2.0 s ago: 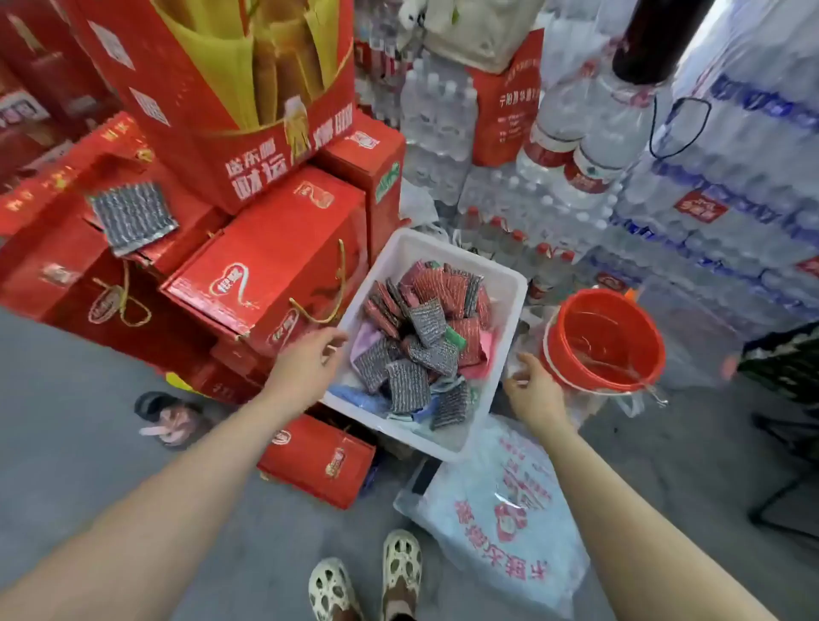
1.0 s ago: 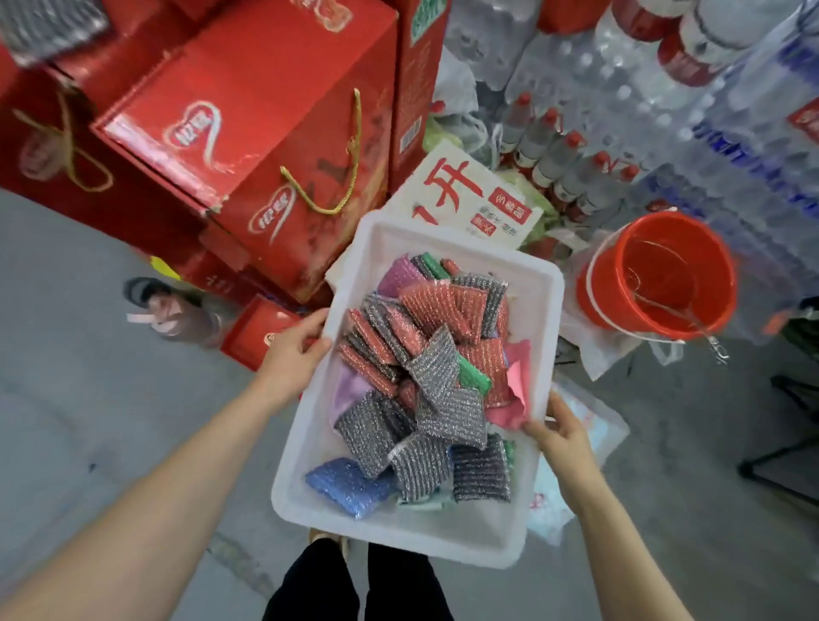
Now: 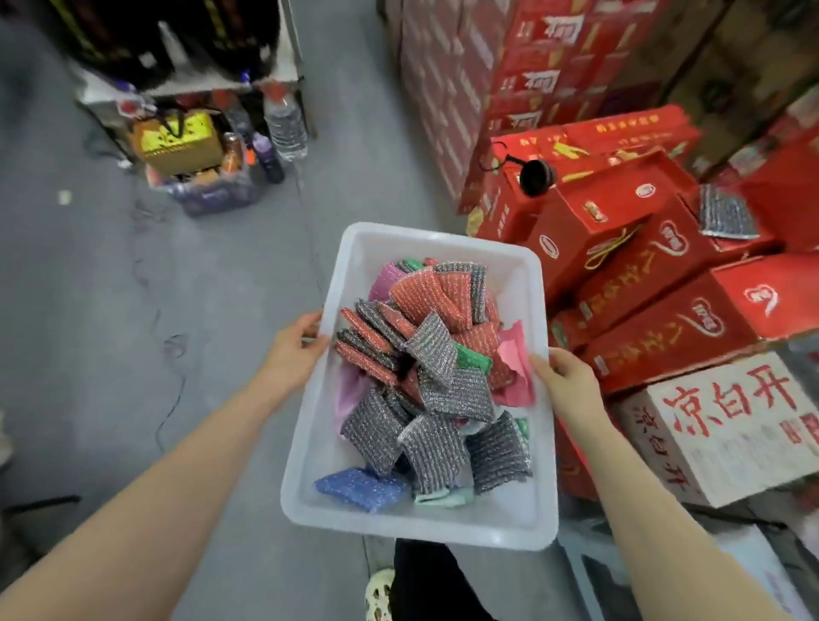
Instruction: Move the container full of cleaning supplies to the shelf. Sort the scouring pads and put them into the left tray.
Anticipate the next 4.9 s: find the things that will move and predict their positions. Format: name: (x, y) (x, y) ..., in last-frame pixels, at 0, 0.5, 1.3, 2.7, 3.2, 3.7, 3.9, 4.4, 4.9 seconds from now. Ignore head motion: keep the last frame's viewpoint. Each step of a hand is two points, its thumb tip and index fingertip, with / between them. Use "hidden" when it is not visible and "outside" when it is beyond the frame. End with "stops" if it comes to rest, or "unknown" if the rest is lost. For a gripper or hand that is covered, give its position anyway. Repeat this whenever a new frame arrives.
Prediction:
white plastic bin of scouring pads: (427, 384) (344, 204) (334, 24) outside outside outside outside outside outside
left hand: (325, 338)/(330, 314) (246, 184)/(243, 171) outside outside outside outside outside outside outside
right hand: (533, 359)/(529, 363) (415, 160)/(418, 169) outside outside outside outside outside outside outside

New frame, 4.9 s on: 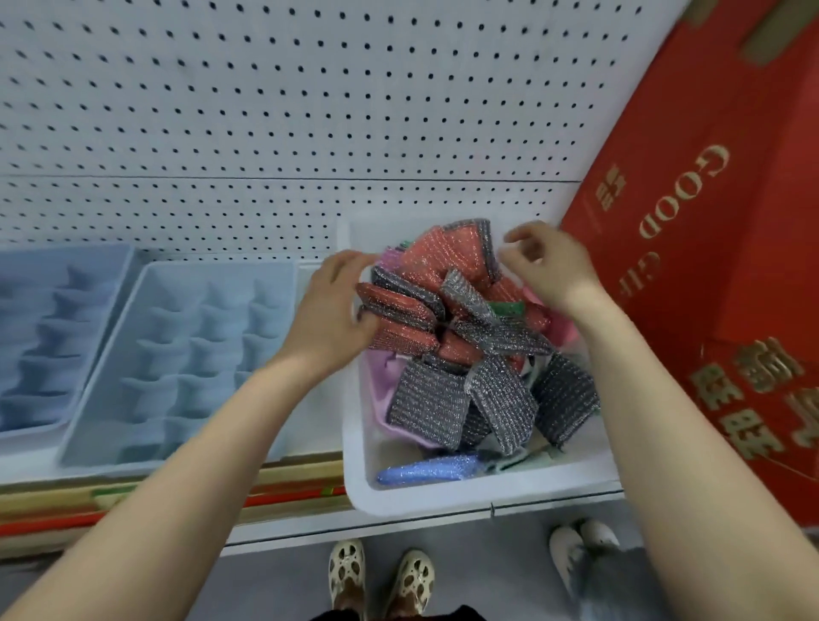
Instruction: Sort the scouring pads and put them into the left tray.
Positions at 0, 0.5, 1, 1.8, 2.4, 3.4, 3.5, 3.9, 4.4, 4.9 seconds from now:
gray scouring pad: (467, 294) (478, 258) (473, 263) (407, 197) (92, 237) (0, 266) (8, 267) hidden hidden hidden
gray scouring pad: hidden hidden hidden (186, 234) outside outside outside outside outside outside
red scouring pad: hidden (413, 336) (416, 337) (316, 295) outside outside outside outside outside outside
left hand: (373, 312)/(372, 251) (403, 338)/(403, 283) (406, 349)/(408, 241) (307, 298)/(299, 257) outside outside outside outside outside outside
right hand: (497, 250)/(507, 238) (477, 258)/(464, 244) (482, 244)/(495, 224) (415, 192)/(433, 178) (99, 239)/(116, 227) (49, 274)/(33, 265) (57, 291)/(31, 271) outside outside (57, 272)/(24, 259)

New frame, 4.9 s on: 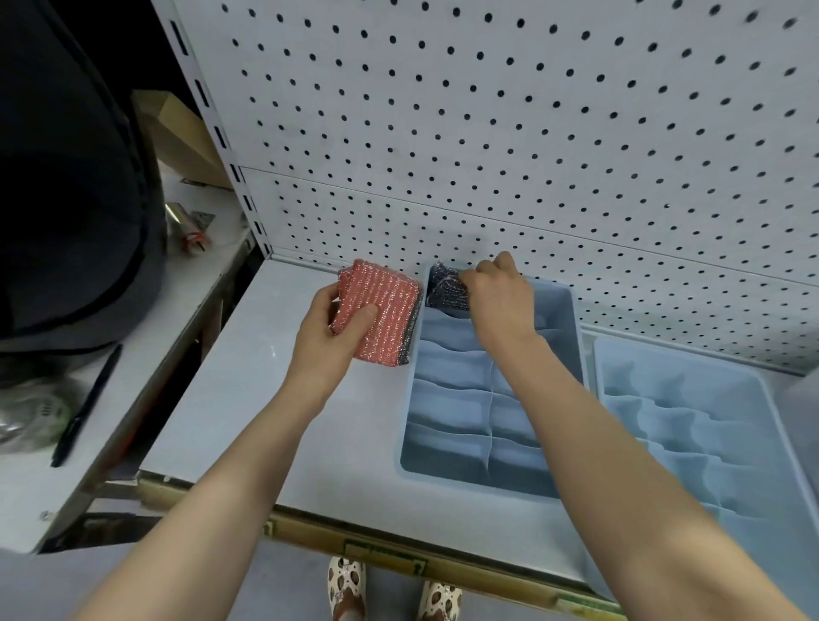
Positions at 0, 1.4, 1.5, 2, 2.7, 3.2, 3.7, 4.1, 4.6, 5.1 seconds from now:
gray scouring pad: (448, 292) (459, 279) stops
red scouring pad: (376, 312) (466, 284) (458, 285) (454, 286) stops
gray scouring pad: (411, 327) (398, 309) (398, 308) (405, 305) (450, 304) stops
red scouring pad: hidden (365, 280) (363, 280) (372, 277) (377, 312) (401, 315) (463, 301) (439, 323) (432, 314) (432, 314)
left hand: (372, 303)/(354, 281) (383, 307)/(372, 282) (375, 300)/(370, 280) (382, 295)/(375, 275) (362, 310)/(359, 296) (387, 311)/(386, 297) (412, 329)/(410, 305) (411, 330)/(409, 304) (521, 368)/(538, 345) outside
right hand: (502, 324)/(480, 304) (487, 283)/(483, 272) (478, 282)/(473, 272) (438, 292)/(441, 307) (477, 304)/(469, 288) (442, 303)/(440, 302) (490, 309)/(490, 292) (472, 340)/(459, 327) (649, 440)/(655, 410) outside

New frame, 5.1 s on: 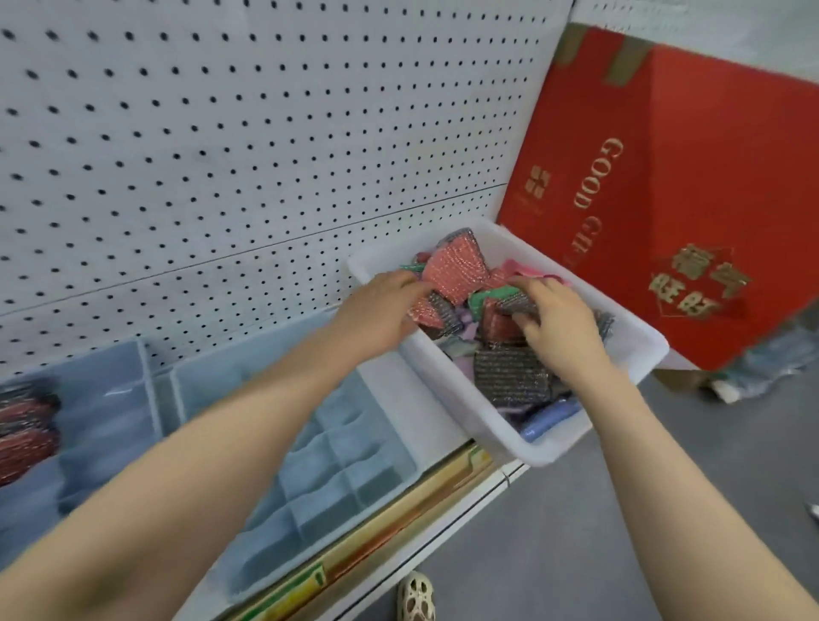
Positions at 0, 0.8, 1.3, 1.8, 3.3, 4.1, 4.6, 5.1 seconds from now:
gray scouring pad: hidden (439, 305) (439, 305) (435, 309) outside hidden hidden hidden
red scouring pad: (426, 311) (404, 235) (413, 285) (344, 326) outside outside outside outside
gray scouring pad: hidden (538, 186) hidden hidden outside outside outside outside
red scouring pad: hidden (503, 202) (419, 239) (352, 277) outside outside outside outside
red scouring pad: (456, 269) (478, 218) (393, 244) (321, 277) outside outside outside outside
left hand: (417, 321)/(433, 279) (379, 224)/(378, 216) (411, 247)/(382, 243) (338, 278)/(315, 278) outside outside outside outside
right hand: (520, 320)/(512, 281) (482, 215)/(494, 211) (442, 242)/(439, 236) (441, 301)/(431, 282) outside outside (15, 493)/outside outside

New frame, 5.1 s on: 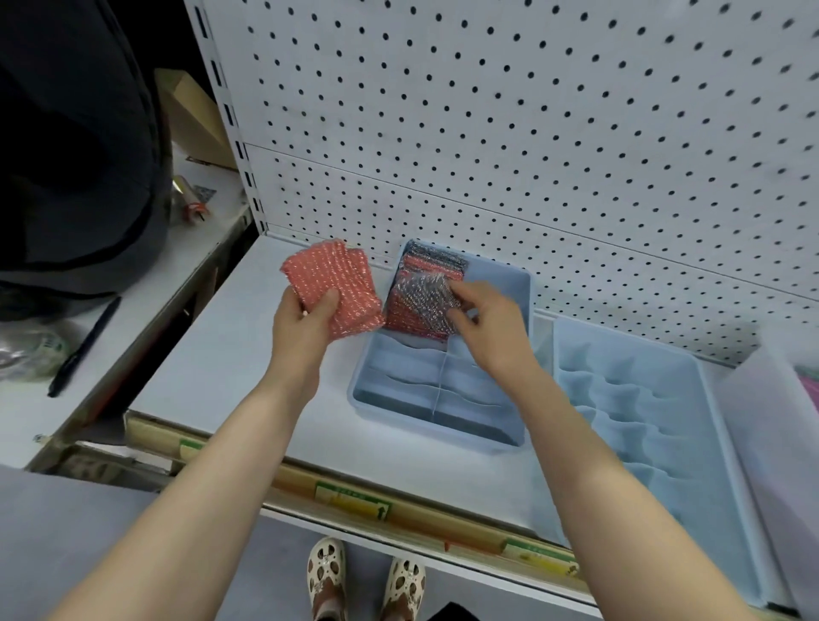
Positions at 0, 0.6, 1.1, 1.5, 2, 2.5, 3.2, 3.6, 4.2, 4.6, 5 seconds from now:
gray scouring pad: (430, 301) (420, 309) (412, 316) stops
red scouring pad: (361, 288) (388, 314) (424, 318) (409, 320) (406, 322) stops
red scouring pad: (324, 284) (345, 306) (323, 287) (318, 287) (354, 306) (402, 334) (392, 342) stops
left hand: (333, 290)/(324, 275) (343, 304)/(333, 296) (310, 287)/(318, 282) (304, 288)/(310, 282) (343, 307)/(350, 297) (370, 350)/(367, 321) (386, 343)/(394, 306) (628, 390)/(654, 351) outside outside outside
right hand: (451, 312)/(446, 287) (397, 305)/(389, 311) (445, 330)/(446, 309) (444, 319)/(430, 309) (382, 311)/(385, 303) (435, 350)/(426, 338) (453, 365)/(460, 336) (772, 514)/outside outside outside outside

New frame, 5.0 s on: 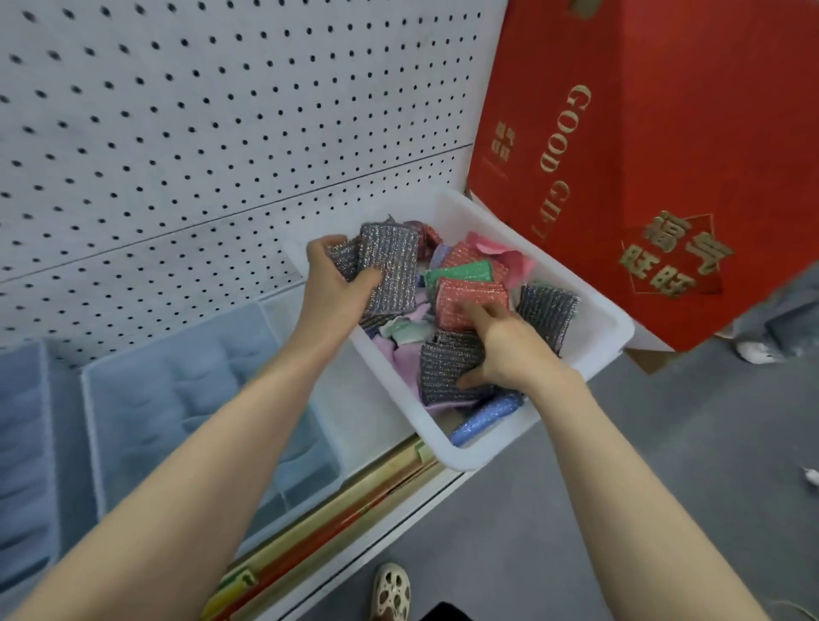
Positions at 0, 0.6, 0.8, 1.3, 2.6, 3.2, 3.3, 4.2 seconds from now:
stack of gray scouring pads: (381, 268) (413, 263) (395, 267) (356, 282) outside outside outside outside
red scouring pad: (468, 303) (468, 303) (468, 303) (466, 303) outside outside outside outside
left hand: (377, 266)/(348, 238) (407, 248)/(375, 247) (407, 283)/(359, 245) (378, 303)/(319, 259) outside outside outside outside
right hand: (458, 386)/(460, 304) (426, 244)/(435, 251) (432, 258)/(421, 268) (478, 301)/(481, 278) outside outside outside outside

